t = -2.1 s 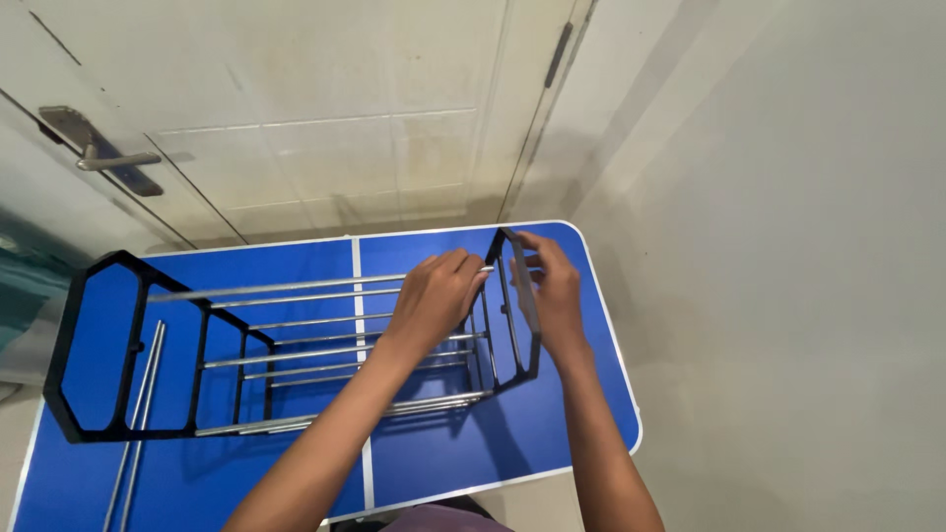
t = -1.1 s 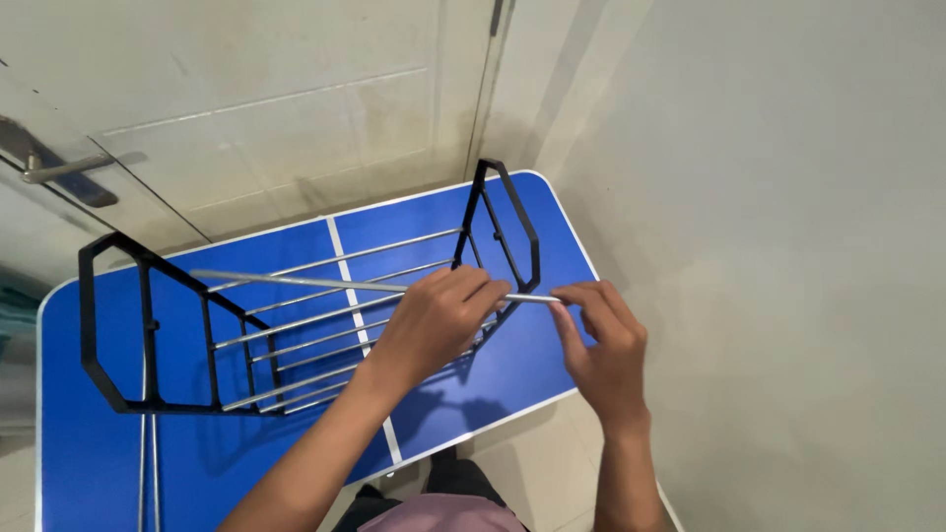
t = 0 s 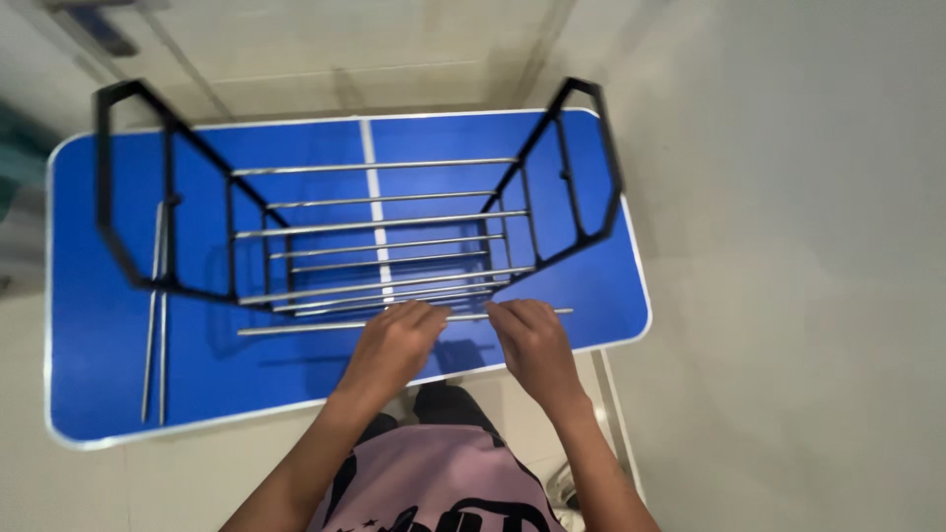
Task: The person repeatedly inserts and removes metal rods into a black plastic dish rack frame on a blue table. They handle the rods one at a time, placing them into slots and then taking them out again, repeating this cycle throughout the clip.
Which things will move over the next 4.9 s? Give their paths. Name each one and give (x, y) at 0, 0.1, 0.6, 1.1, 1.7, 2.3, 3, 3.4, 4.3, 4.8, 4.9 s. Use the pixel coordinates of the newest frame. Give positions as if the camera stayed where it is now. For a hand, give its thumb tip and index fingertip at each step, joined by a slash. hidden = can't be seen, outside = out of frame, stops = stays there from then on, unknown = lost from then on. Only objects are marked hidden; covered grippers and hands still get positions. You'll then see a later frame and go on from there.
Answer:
silver metal rod: (405, 322) (384, 326) (275, 376) (175, 462) (128, 398) (152, 323) (170, 319) (172, 316) (176, 333) (134, 327) (134, 327)
left hand: (438, 326)/(444, 316) (413, 330)/(419, 316) (306, 370)/(307, 353) (206, 440)/(206, 424) (138, 407)/(129, 400) (155, 331)/(152, 323) (171, 317)/(167, 310) (181, 319)/(176, 311) (177, 328)/(168, 322) (155, 342)/(139, 327) (147, 347)/(127, 330)
right hand: (493, 323)/(487, 306) (475, 323)/(466, 305) (343, 349)/(329, 339) (252, 395)/(219, 384) (186, 380)/(162, 364) (198, 354)/(173, 326) (187, 342)/(172, 311) (190, 344)/(176, 312) (199, 346)/(182, 311) (176, 356)/(154, 320) (167, 362)/(144, 324)

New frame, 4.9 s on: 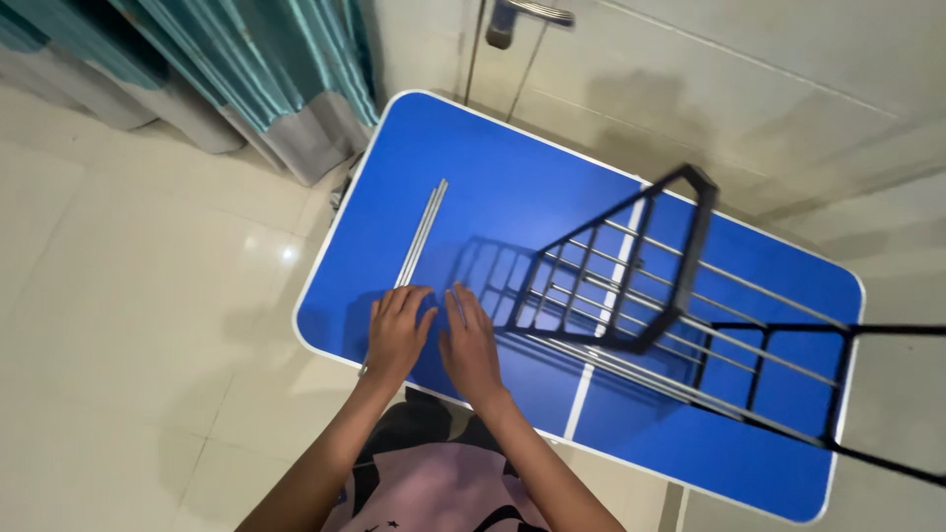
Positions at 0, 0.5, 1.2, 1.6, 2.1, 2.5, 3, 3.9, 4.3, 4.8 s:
silver metal rod: (673, 390) (673, 390) (673, 390) (673, 390) (673, 390) (687, 393) (682, 389) (694, 387) (668, 378) (666, 368)
left hand: (434, 310)/(429, 289) (512, 343)/(511, 318) (542, 332)/(541, 311) (540, 329)/(537, 311) (549, 329)/(540, 312) (545, 332)/(538, 313) (543, 339)/(533, 309) (710, 403)/(725, 376) (766, 439)/(780, 417) (787, 435)/(799, 429)
right hand: (443, 332)/(449, 293) (522, 384)/(530, 352) (554, 341)/(556, 327) (545, 330)/(549, 328) (549, 330)/(554, 325) (554, 332)/(556, 321) (563, 338)/(564, 320) (724, 414)/(744, 390) (774, 454)/(785, 451) (833, 448)/(850, 434)

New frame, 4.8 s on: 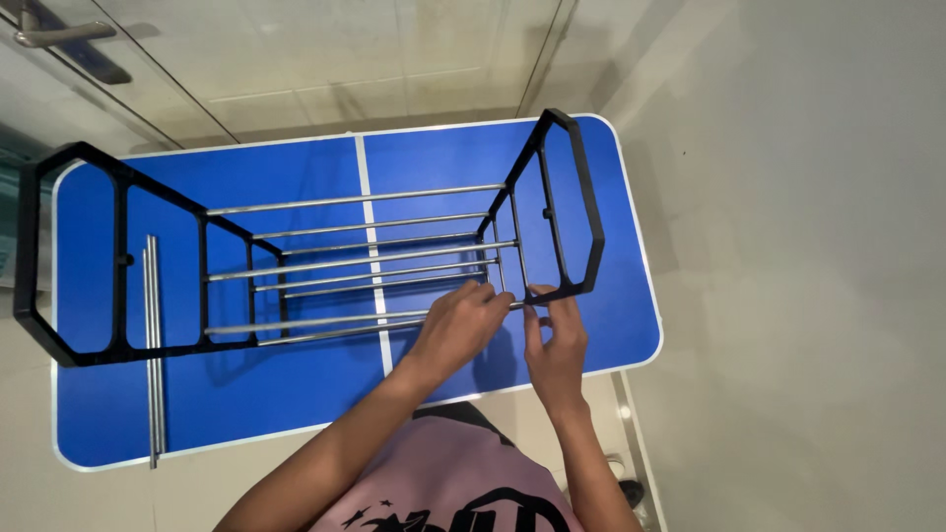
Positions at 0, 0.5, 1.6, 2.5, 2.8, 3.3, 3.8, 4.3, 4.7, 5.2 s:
silver metal rod: (368, 318) (365, 315) (366, 313) (409, 330) (435, 341) (436, 357) (316, 398) (181, 471) (100, 528) (80, 479)
left hand: (500, 314)/(506, 303) (519, 312)/(515, 302) (520, 337)/(506, 332) (528, 355)/(519, 344) (485, 349)/(484, 350) (449, 361)/(454, 349) (346, 389)/(353, 372) (247, 446)/(245, 428) (191, 483)/(190, 466) (154, 450)/(147, 438)
right hand: (529, 305)/(532, 285) (530, 306)/(530, 288) (536, 327)/(524, 325) (544, 356)/(545, 338) (562, 351)/(562, 339) (499, 357)/(496, 346) (394, 374)/(388, 366) (294, 408)/(282, 404) (243, 426)/(210, 417) (221, 418)/(190, 403)

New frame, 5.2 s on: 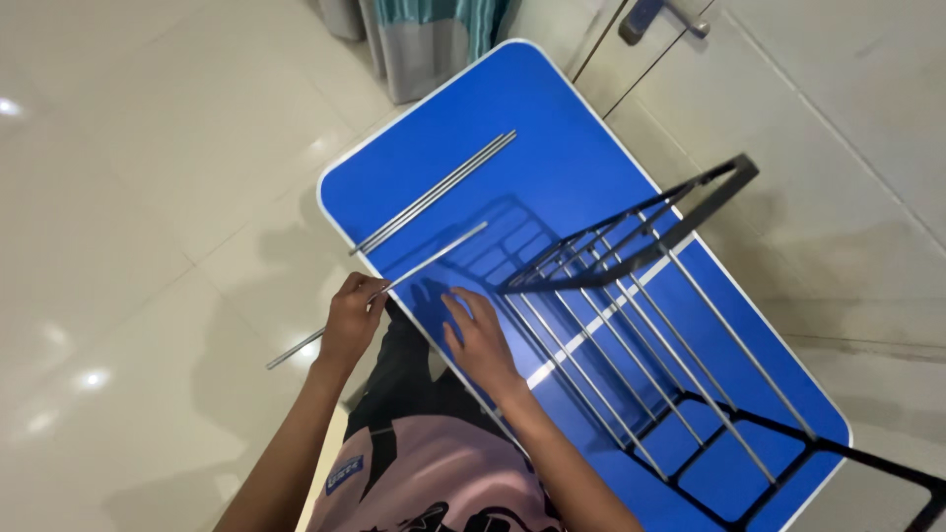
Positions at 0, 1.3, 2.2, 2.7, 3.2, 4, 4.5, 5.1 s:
silver metal rod: (378, 293) (418, 190) (419, 195) (407, 177) (407, 177) (407, 177) (407, 177) (409, 166)
left hand: (384, 293)/(388, 280) (414, 192)/(419, 187) (423, 226)/(425, 212) (438, 268)/(436, 250) (478, 303)/(478, 282) (491, 264)/(493, 246) (401, 205)/(404, 192) (391, 196)/(404, 166)
right hand: (445, 326)/(444, 296) (426, 236)/(447, 199) (434, 270)/(455, 229) (452, 320)/(473, 277) (507, 359)/(522, 329) (568, 343)/(569, 340) (421, 263)/(440, 227) (415, 224)/(440, 194)

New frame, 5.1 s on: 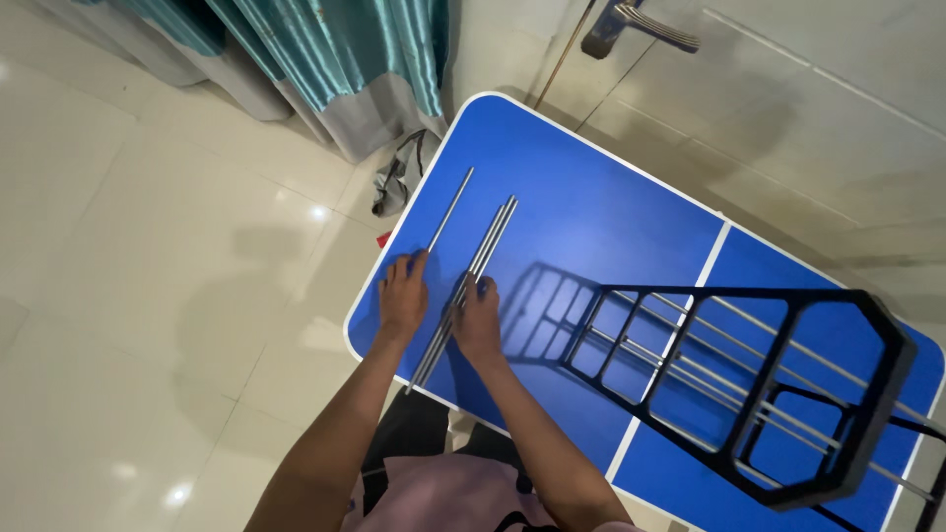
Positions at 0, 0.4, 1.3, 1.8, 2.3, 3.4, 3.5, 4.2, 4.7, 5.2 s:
silver metal rod: (457, 296) (457, 296) (489, 293) stops
silver metal rod: (429, 251) (443, 265) (481, 292) (480, 295) (478, 282) stops
silver metal rod: (798, 426) (798, 426) (798, 426) (798, 426) (798, 426) (798, 426) (798, 426) (785, 407) (794, 411) (788, 398)
left hand: (420, 285)/(424, 253) (432, 299)/(440, 266) (476, 312)/(482, 286) (467, 312)/(476, 288) (490, 325)/(499, 299) (630, 332)/(636, 298) (632, 329)/(630, 305) (623, 328)/(623, 307) (579, 336)/(574, 329) (700, 422)/(703, 413)
right hand: (454, 308)/(470, 272) (457, 307)/(473, 270) (482, 298)/(501, 275) (484, 311)/(505, 282) (510, 353)/(533, 323) (647, 336)/(647, 325) (641, 329)/(640, 324) (639, 332)/(644, 324) (665, 349)/(682, 324) (725, 396)/(758, 373)

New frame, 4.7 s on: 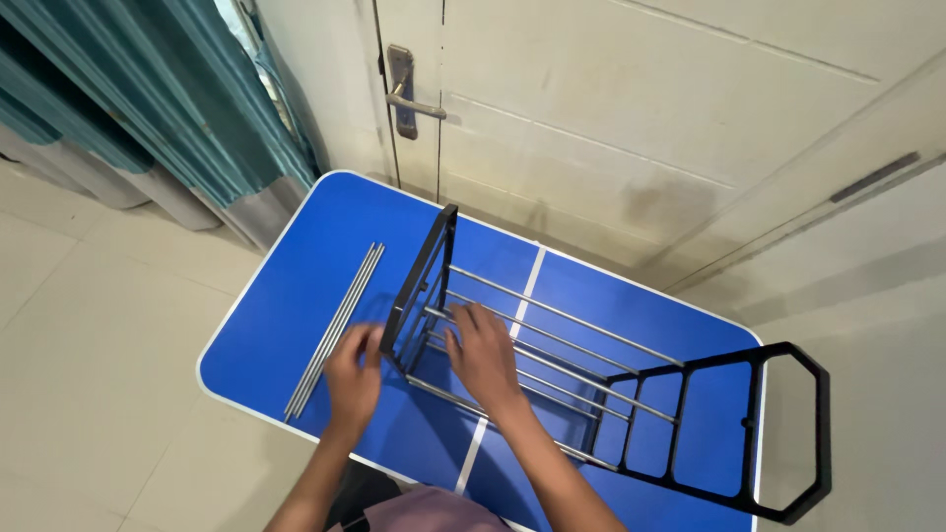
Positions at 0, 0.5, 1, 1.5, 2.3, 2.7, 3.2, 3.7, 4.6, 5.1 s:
silver metal rod: (548, 365) (545, 356) (548, 351) (554, 344) (546, 345) (543, 352) (541, 355) (535, 376) (596, 457) (576, 465)
left hand: (378, 333)/(378, 330) (469, 385)/(467, 374) (577, 391)/(586, 370) (662, 411)/(676, 391) (676, 408)/(668, 401) (675, 408)/(662, 400) (673, 408)/(657, 398) (653, 456)/(645, 449) (628, 487)/(617, 478) (607, 494)/(609, 477)
right hand: (447, 332)/(452, 307) (497, 364)/(509, 334) (579, 401)/(600, 377) (660, 481)/(651, 475) (679, 413)/(686, 387) (677, 412)/(684, 387) (682, 409)/(688, 387) (688, 495)/(674, 490) outside (631, 514)/(636, 491)

